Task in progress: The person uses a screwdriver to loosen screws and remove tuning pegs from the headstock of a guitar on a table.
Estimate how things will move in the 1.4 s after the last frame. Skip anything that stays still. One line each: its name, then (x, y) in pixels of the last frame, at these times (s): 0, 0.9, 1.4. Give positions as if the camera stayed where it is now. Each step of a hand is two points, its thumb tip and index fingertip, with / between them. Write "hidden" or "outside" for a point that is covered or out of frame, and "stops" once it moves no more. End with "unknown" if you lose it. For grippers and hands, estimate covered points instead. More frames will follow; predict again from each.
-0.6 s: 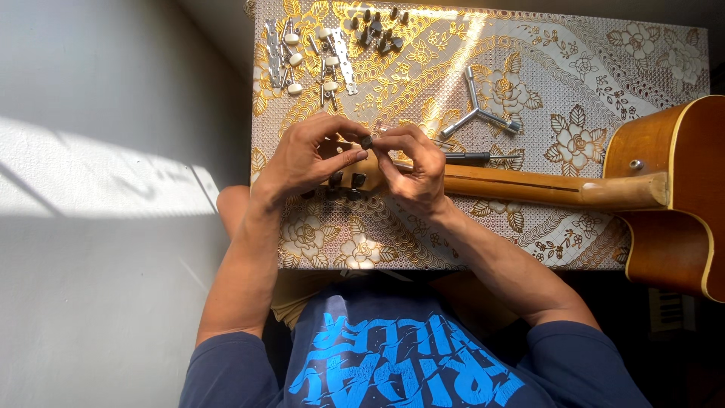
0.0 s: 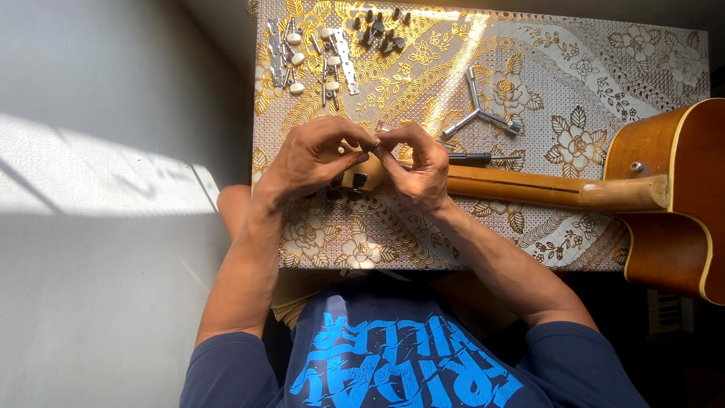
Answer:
black tuning peg: (372, 144) (378, 132) (430, 40)
left hand: (372, 155)/(379, 141) (371, 154)/(374, 126) (361, 151)/(362, 140)
right hand: (375, 147)/(377, 136) (381, 130)/(381, 125) (428, 35)/(422, 41)

